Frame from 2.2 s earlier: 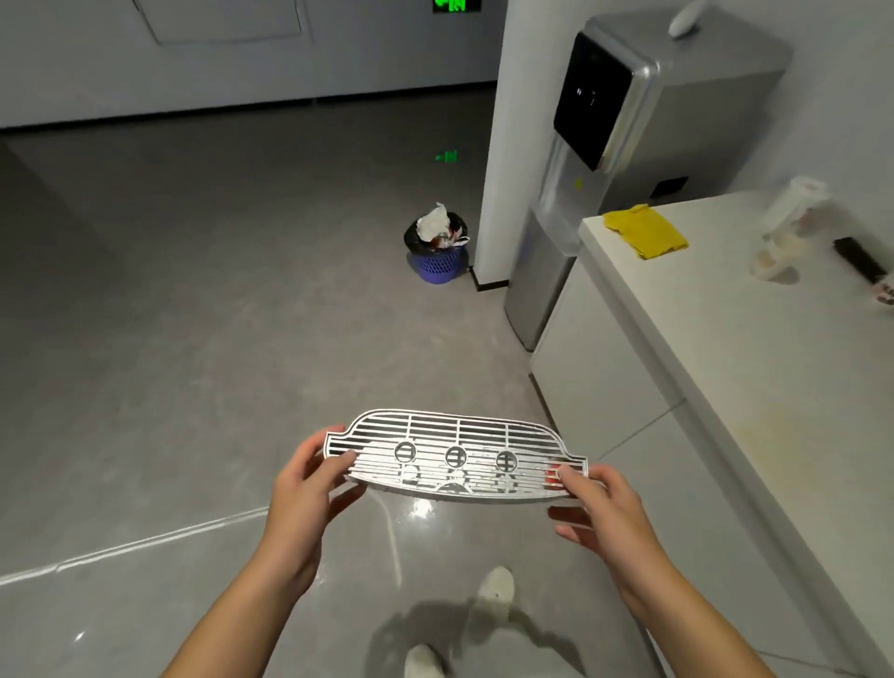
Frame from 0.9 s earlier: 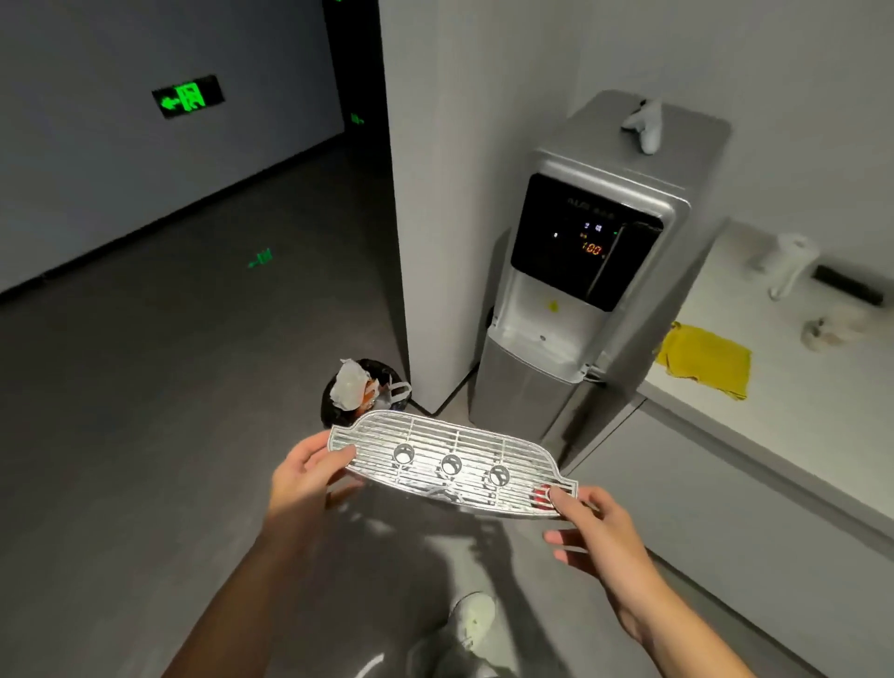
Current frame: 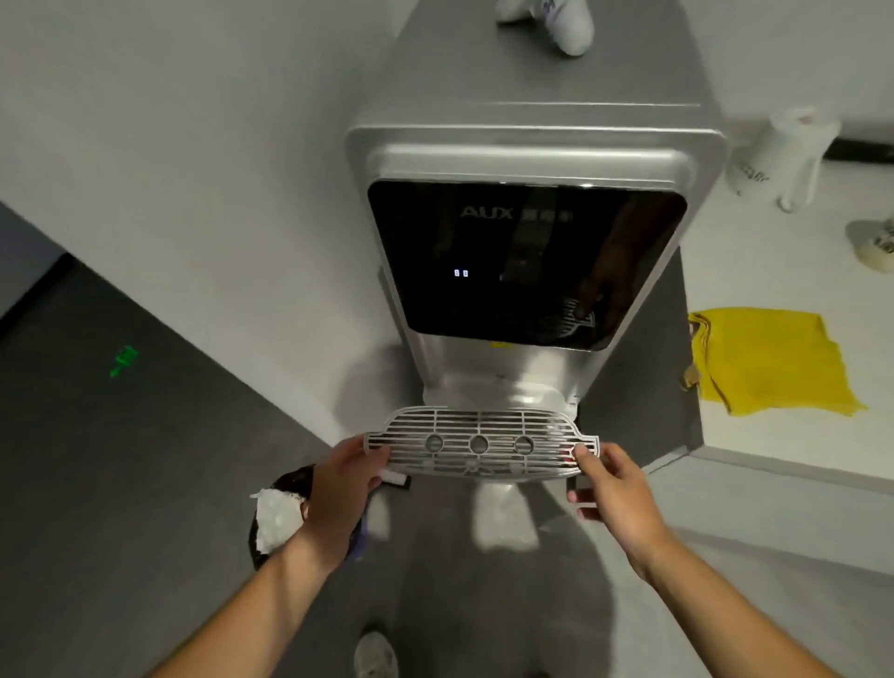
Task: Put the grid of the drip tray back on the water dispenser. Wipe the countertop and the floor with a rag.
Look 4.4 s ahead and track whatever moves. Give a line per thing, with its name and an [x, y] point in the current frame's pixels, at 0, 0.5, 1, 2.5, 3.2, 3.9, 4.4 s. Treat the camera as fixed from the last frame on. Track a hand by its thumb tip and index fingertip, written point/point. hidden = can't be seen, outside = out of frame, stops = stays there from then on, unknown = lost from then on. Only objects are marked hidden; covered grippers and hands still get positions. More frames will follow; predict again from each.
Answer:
silver drip tray grid: [479, 443] [493, 397] [495, 391] [567, 374] stops
yellow rag: [770, 361] [770, 361] [770, 361] [837, 379] outside outside outside
left hand: [382, 455]/[396, 448] [430, 394]/[435, 399] [429, 389]/[437, 397] [758, 368]/[755, 344] outside outside outside
right hand: [576, 449]/[572, 458] [572, 412]/[566, 422] [576, 404]/[569, 420] outside outside outside outside

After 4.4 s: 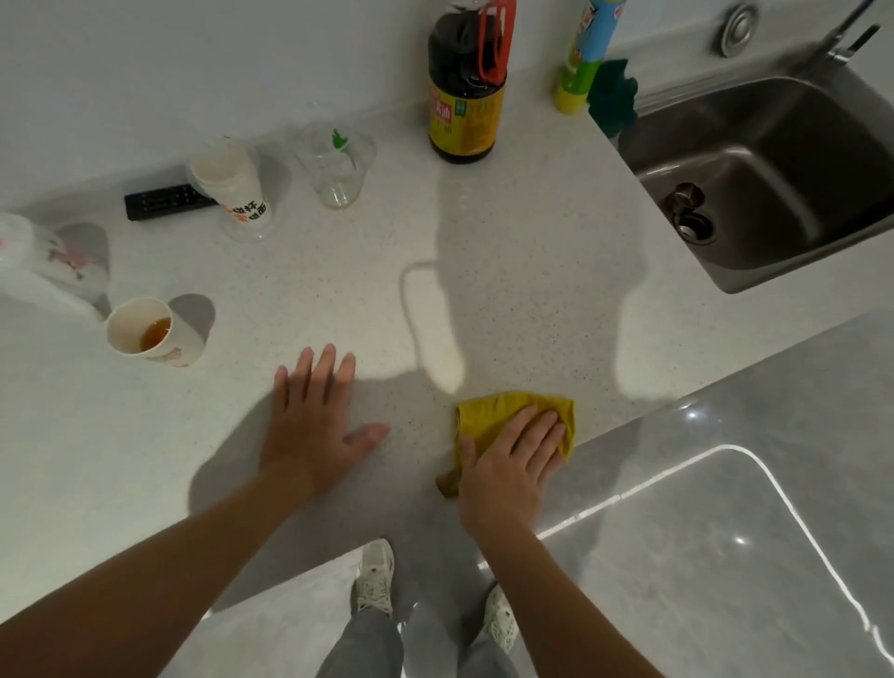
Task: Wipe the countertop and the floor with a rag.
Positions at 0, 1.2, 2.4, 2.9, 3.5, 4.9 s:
yellow rag: [511, 431] [496, 377] [447, 344] [414, 424] [473, 248] outside
left hand: [381, 423]/[346, 361] [364, 410]/[344, 361] [332, 419]/[307, 359] [301, 397]/[286, 363] [296, 394]/[287, 356] outside
right hand: [466, 430]/[537, 408] [489, 436]/[454, 358] [426, 395]/[402, 334] [338, 439]/[397, 386] [408, 269]/[436, 225] outside

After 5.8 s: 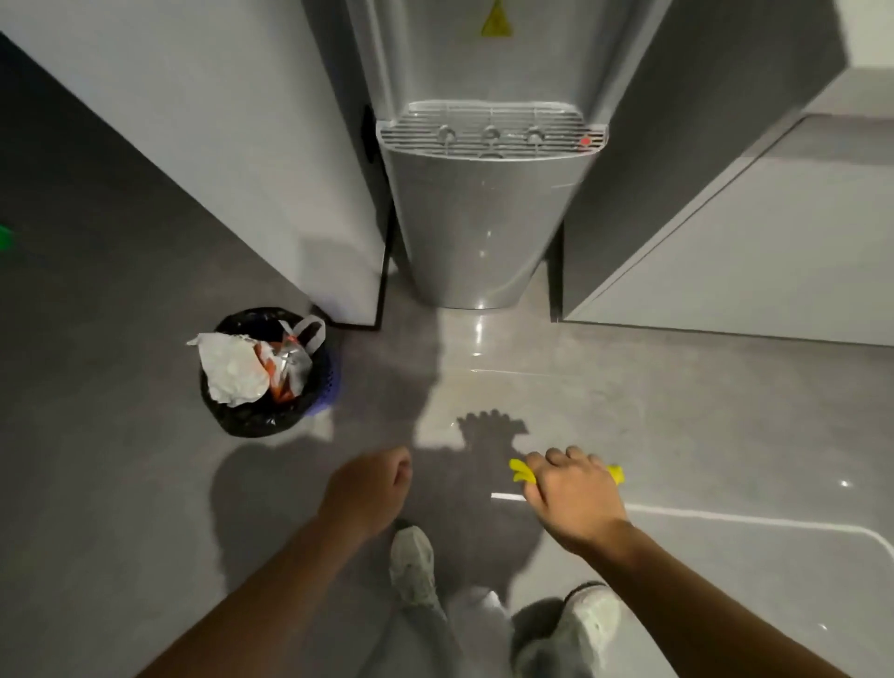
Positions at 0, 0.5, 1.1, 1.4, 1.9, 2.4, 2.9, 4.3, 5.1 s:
yellow rag: [564, 472] [524, 439] [504, 451] [518, 406] [489, 410] [477, 451] [451, 362] [441, 358] [492, 454]
left hand: [407, 464]/[404, 468] [413, 429]/[399, 397] [416, 435]/[399, 391] [416, 434]/[400, 390] [415, 436]/[399, 391] [408, 440]/[386, 391] [399, 450]/[379, 397] [387, 468]/[367, 413] [389, 468]/[370, 417]
right hand: [523, 480]/[532, 468] [521, 435]/[527, 448] [485, 454]/[505, 433] [495, 418]/[518, 388] [500, 435]/[473, 400] [446, 450]/[485, 431] [452, 390]/[434, 349] [431, 385]/[432, 341] [469, 471]/[492, 431]

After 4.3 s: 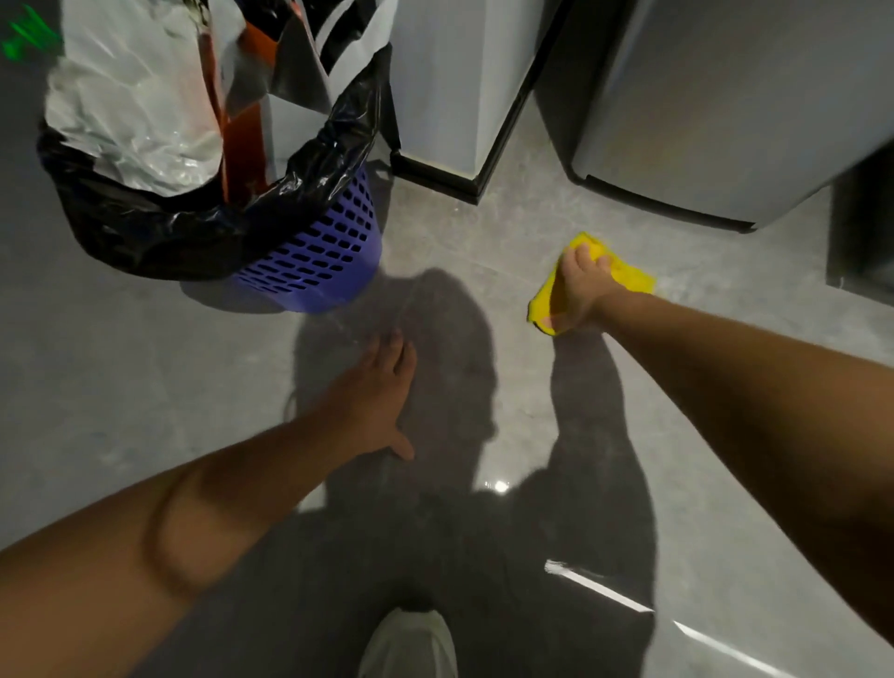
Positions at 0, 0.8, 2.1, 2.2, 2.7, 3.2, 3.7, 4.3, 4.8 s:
yellow rag: [584, 284] [651, 513] [625, 577] [593, 562] [530, 296] outside hidden hidden hidden
left hand: [416, 464]/[409, 340] [420, 465]/[414, 347] [414, 483]/[418, 348] [409, 480]/[420, 347] [402, 458]/[416, 345] [690, 528]/[618, 434] unknown
right hand: [546, 330]/[572, 250] [585, 533]/[662, 463] [554, 605]/[621, 526] [519, 552]/[609, 520] [539, 294]/[543, 281] outside unknown

